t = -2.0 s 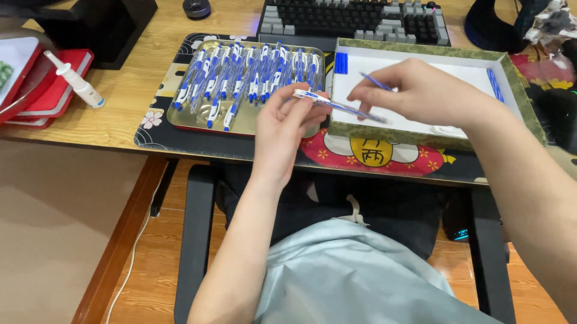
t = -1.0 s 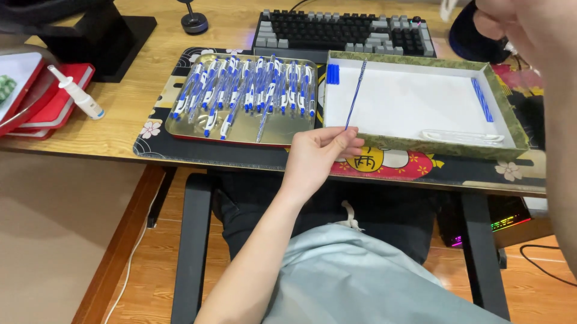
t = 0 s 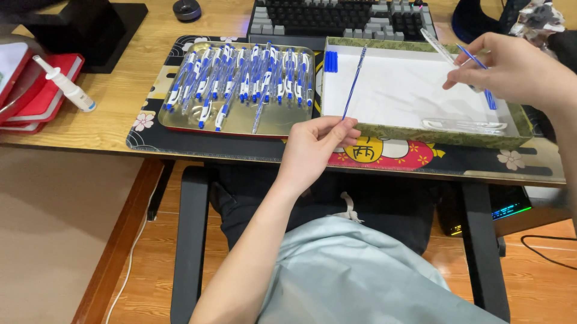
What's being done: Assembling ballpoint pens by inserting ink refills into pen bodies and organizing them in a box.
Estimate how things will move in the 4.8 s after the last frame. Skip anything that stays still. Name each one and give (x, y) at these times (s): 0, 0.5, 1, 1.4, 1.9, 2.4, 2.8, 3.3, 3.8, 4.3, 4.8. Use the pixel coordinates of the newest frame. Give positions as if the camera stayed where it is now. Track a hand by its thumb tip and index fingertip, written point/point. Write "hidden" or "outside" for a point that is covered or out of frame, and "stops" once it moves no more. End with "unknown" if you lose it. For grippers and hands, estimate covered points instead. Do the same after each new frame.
blue ink refill: (474, 59) (499, 26) (442, 82) (452, 93) (463, 100) (406, 64) (421, 31) (344, 97) (350, 68) (405, 59) (460, 71)
clear pen barrel with white clip: (450, 59) (480, 56) (440, 98) (450, 111) (461, 123) stops
blue ink refill: (354, 84) (352, 83) (351, 83) (352, 82) (354, 83) (361, 94) (364, 92) (363, 91) (338, 84) (392, 66) hidden
small metal spring: (362, 56) (359, 54) (357, 55) (358, 55) (360, 55) (373, 70) (394, 25) hidden hidden hidden hidden
right hand: (453, 70)/(462, 68) (472, 34)/(461, 54) (429, 98)/(429, 96) (441, 111)/(443, 112) (455, 113)/(450, 121) (387, 77)/(373, 82) (390, 35)/(379, 44) (334, 121)/(337, 114) (341, 78)/(343, 100) (394, 68)/(393, 81) (464, 77)/(464, 98)

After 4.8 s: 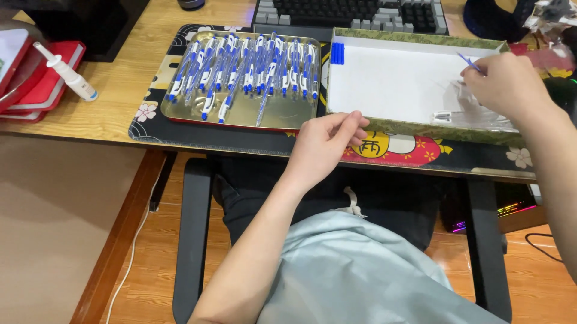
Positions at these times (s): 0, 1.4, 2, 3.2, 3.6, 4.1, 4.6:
blue ink refill: (472, 65) (484, 54) (428, 63) (438, 64) (422, 104) (420, 89) (436, 67)
clear ballpoint pen with white clip: (215, 86) (216, 66) (228, 11) (352, 109) (359, 101) (365, 113) (363, 128)
blue pen push button: hidden hidden hidden (357, 55) (319, 66) (351, 92) (367, 85)
left hand: (357, 115)/(369, 128) (226, 77)/(218, 65) (231, 24)/outside (357, 94)/(370, 88) (349, 92)/(355, 80) (373, 117)/(366, 101) (376, 121)/(372, 111)
right hand: (475, 71)/(474, 93) (474, 56)/(462, 72) (413, 66)/(399, 82) (417, 64)/(385, 62) (382, 92)/(366, 95) (398, 87)/(386, 114) (413, 87)/(392, 73)

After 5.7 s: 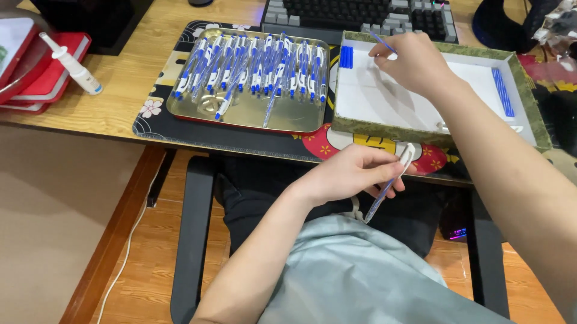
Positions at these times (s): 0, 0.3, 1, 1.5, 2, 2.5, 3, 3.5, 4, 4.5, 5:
blue ink refill: (384, 44) (362, 50) (369, 45) (423, 104) (497, 56) (509, 41) (516, 31) (510, 79) (500, 99) (429, 49) (366, 91)
clear ballpoint pen with white clip: (390, 182) (388, 182) (380, 155) (374, 124) (424, 76) (410, 24) (476, 44) (496, 101) (490, 128) stops
blue pen push button: (363, 67) (360, 63) (354, 60) stops
blue ink refill: hidden hidden hidden hidden hidden (377, 83) (375, 79) (380, 80) (380, 80) (388, 85) (391, 91)
small metal spring: hidden hidden hidden hidden hidden hidden (390, 46) (398, 47) (397, 47) (410, 52) hidden
left hand: (401, 167)/(407, 179) (400, 169)/(405, 183) (384, 137)/(400, 123) (351, 109)/(347, 91) (372, 122)/(376, 115) (360, 124)/(366, 121) (360, 124)/(365, 121) (362, 125)/(367, 123) (361, 126)/(367, 124) (362, 130)/(367, 125) (364, 134)/(371, 135)
right hand: (381, 58)/(373, 57) (364, 66)/(358, 62) (363, 58)/(358, 54) (385, 116)/(371, 120) (422, 77)/(412, 71) outside/(437, 8) (480, 59)/(477, 50) (492, 104)/(493, 105) (488, 127)/(483, 127) (401, 66)/(389, 80) (362, 109)/(366, 120)

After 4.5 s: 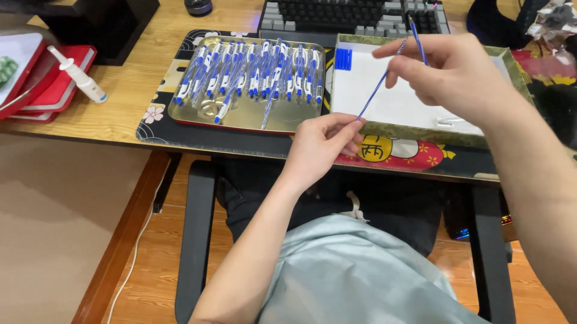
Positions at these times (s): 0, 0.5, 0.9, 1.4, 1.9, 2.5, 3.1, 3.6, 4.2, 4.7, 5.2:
blue ink refill: (419, 44) (362, 88) (344, 97) (339, 94) (352, 62) (390, 58) (455, 69) (459, 74) (466, 71) (477, 71) (482, 72)
blue ink refill: (381, 81) (385, 87) (386, 88) (384, 87) (339, 59) (391, 57) (487, 53) hidden hidden hidden hidden
left hand: (357, 126)/(364, 122) (360, 129)/(367, 131) (358, 132)/(366, 128) (358, 133)/(365, 129) (342, 110)/(355, 111) (348, 116)/(360, 118) (350, 118)/(361, 121) (351, 121)/(362, 122) (342, 116)/(355, 114) (229, 92)/(218, 85) (191, 90)/(193, 92)
right hand: (393, 62)/(382, 76) (358, 106)/(362, 117) (338, 120)/(339, 117) (333, 123)/(337, 120) (342, 77)/(335, 94) (384, 63)/(395, 89) (455, 82)/(459, 82) (461, 78)/(464, 71) (474, 79)/(478, 86) (471, 72)/(468, 84) (471, 73)/(464, 85)

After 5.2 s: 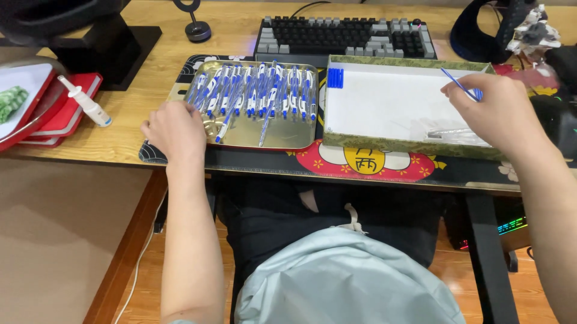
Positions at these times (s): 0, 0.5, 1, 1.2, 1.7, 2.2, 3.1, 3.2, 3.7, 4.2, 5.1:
blue ink refill: (462, 86) (432, 105) (471, 114) (450, 110) (442, 119) (404, 143) (411, 131) (412, 131) (448, 117) (438, 127) (382, 69)
clear ballpoint pen with white clip: (195, 93) (338, 86) (418, 131) (404, 138) (373, 137) (349, 137) (378, 142) (380, 143) (362, 146) (376, 160) (378, 172)
blue pen push button: hidden (372, 58) (454, 110) (427, 114) (395, 110) (346, 92) (383, 118) (386, 120) (373, 108) (395, 129) hidden
left hand: (191, 111)/(192, 112) (309, 115)/(314, 105) (376, 155)/(388, 146) (379, 161)/(392, 147) (376, 143)/(375, 134) (351, 126)/(349, 115) (383, 149)/(377, 131) (386, 151)/(380, 133) (373, 142)/(367, 129) (389, 161)/(382, 150) (389, 161)/(390, 150)
right hand: (452, 88)/(447, 99) (418, 112)/(400, 126) (451, 124)/(433, 108) (418, 120)/(408, 116) (427, 116)/(399, 113) (386, 134)/(369, 126) (403, 130)/(386, 139) (404, 132)/(387, 140) (425, 126)/(408, 108) (392, 130)/(387, 134) (368, 82)/(362, 93)

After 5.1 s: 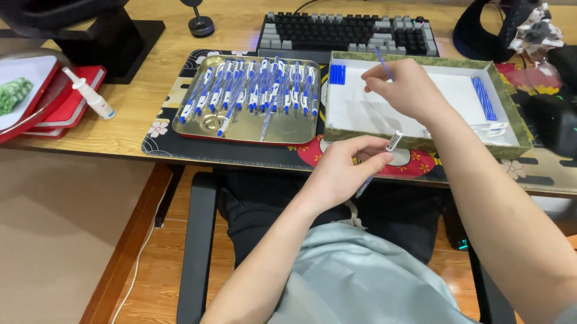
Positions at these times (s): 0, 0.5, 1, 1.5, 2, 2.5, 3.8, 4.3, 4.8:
blue ink refill: (384, 66) (351, 71) (338, 63) (377, 60) (418, 136) (471, 107) (472, 89) (476, 95) (482, 70)
clear ballpoint pen with white clip: (378, 165) (373, 160) (370, 160) (365, 152) (373, 138) (412, 107) (483, 115) (492, 123) (485, 86)
left hand: (389, 156)/(390, 146) (381, 152)/(382, 138) (380, 151)/(382, 145) (364, 140)/(366, 122) (351, 128)/(345, 115) (360, 134)/(363, 126) (363, 138)/(369, 132) stops
right hand: (370, 77)/(363, 89) (356, 78)/(354, 76) (350, 71)/(357, 84) (366, 71)/(356, 78) (394, 141)/(378, 145) (415, 108)/(410, 101) (461, 103)/(466, 119) (465, 109)/(481, 115) (471, 79)/(473, 84)

